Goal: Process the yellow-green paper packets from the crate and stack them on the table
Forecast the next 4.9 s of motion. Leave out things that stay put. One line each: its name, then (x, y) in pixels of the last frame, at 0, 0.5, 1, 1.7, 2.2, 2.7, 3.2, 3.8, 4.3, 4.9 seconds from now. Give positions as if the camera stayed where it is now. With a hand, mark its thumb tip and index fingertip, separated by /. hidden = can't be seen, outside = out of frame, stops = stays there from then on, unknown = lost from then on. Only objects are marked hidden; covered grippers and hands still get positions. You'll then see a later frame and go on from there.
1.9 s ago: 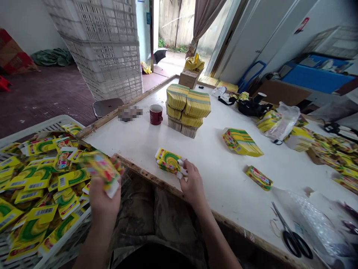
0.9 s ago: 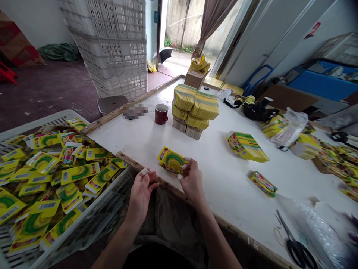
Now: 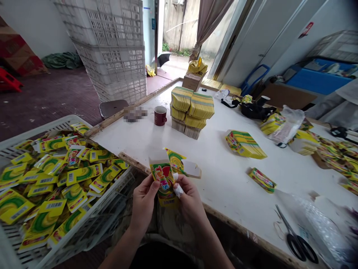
yellow-green paper packet: (163, 178) (160, 180) (167, 180) (169, 190) (172, 191) (170, 189) (168, 182) (84, 164) stops
yellow-green paper packet: (176, 161) (176, 161) (176, 161) (176, 161) (176, 161) (176, 161) (176, 161) (173, 158) (145, 176) (169, 174)
left hand: (157, 181)/(158, 172) (151, 176)/(150, 170) (177, 194)/(168, 174) (180, 199)/(165, 174) (169, 200)/(171, 187) (167, 196)/(166, 179) (166, 193)/(163, 174) (122, 169)/(130, 167) (137, 177)/(148, 165) (157, 178)/(159, 173)
right hand: (173, 183)/(170, 180) (175, 185)/(169, 181) (180, 191)/(170, 188) unknown

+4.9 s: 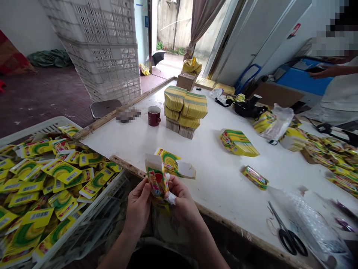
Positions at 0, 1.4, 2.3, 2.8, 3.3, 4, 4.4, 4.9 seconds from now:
yellow-green paper packet: (158, 180) (160, 188) (167, 194) (167, 201) (165, 196) (157, 186) (59, 162) (59, 162)
yellow-green paper packet: (171, 161) (171, 161) (171, 161) (171, 161) (171, 161) (171, 161) (169, 159) (149, 175)
left hand: (149, 182)/(152, 176) (167, 193)/(151, 175) (169, 203)/(162, 180) (162, 207)/(164, 188) (162, 204)/(162, 185) (151, 194)/(148, 175) (103, 170)/(112, 169) (130, 182)/(140, 168)
right hand: (165, 195)/(163, 181) (171, 197)/(176, 184) (174, 192)/(168, 184) (168, 195)/(162, 184) (170, 200)/(169, 176) (167, 195)/(172, 172) (181, 171)/(175, 161) (160, 189)/(165, 169)

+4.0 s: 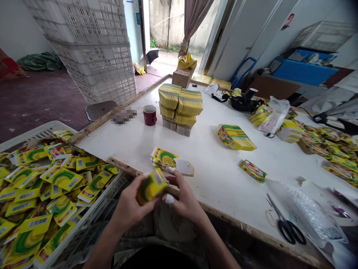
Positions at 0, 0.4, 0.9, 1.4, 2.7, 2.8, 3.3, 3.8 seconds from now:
yellow-green paper packet: (152, 186) (47, 168) stops
yellow-green paper packet: (166, 158) (166, 158) (145, 175) (151, 183) (159, 195) (160, 200) (159, 194) (160, 195)
left hand: (149, 195)/(144, 176) (98, 174)/(107, 171) (125, 184)/(136, 169) (132, 182)/(142, 172) (161, 201)/(151, 178) (163, 206)/(154, 179) (163, 200)/(156, 181) (161, 198)/(158, 177)
right hand: (165, 194)/(168, 171) (178, 169)/(173, 160) (157, 189)/(161, 169) (151, 200)/(155, 184) (170, 186)/(171, 186) (171, 181)/(167, 189) (170, 190)/(165, 187) (163, 198)/(158, 176)

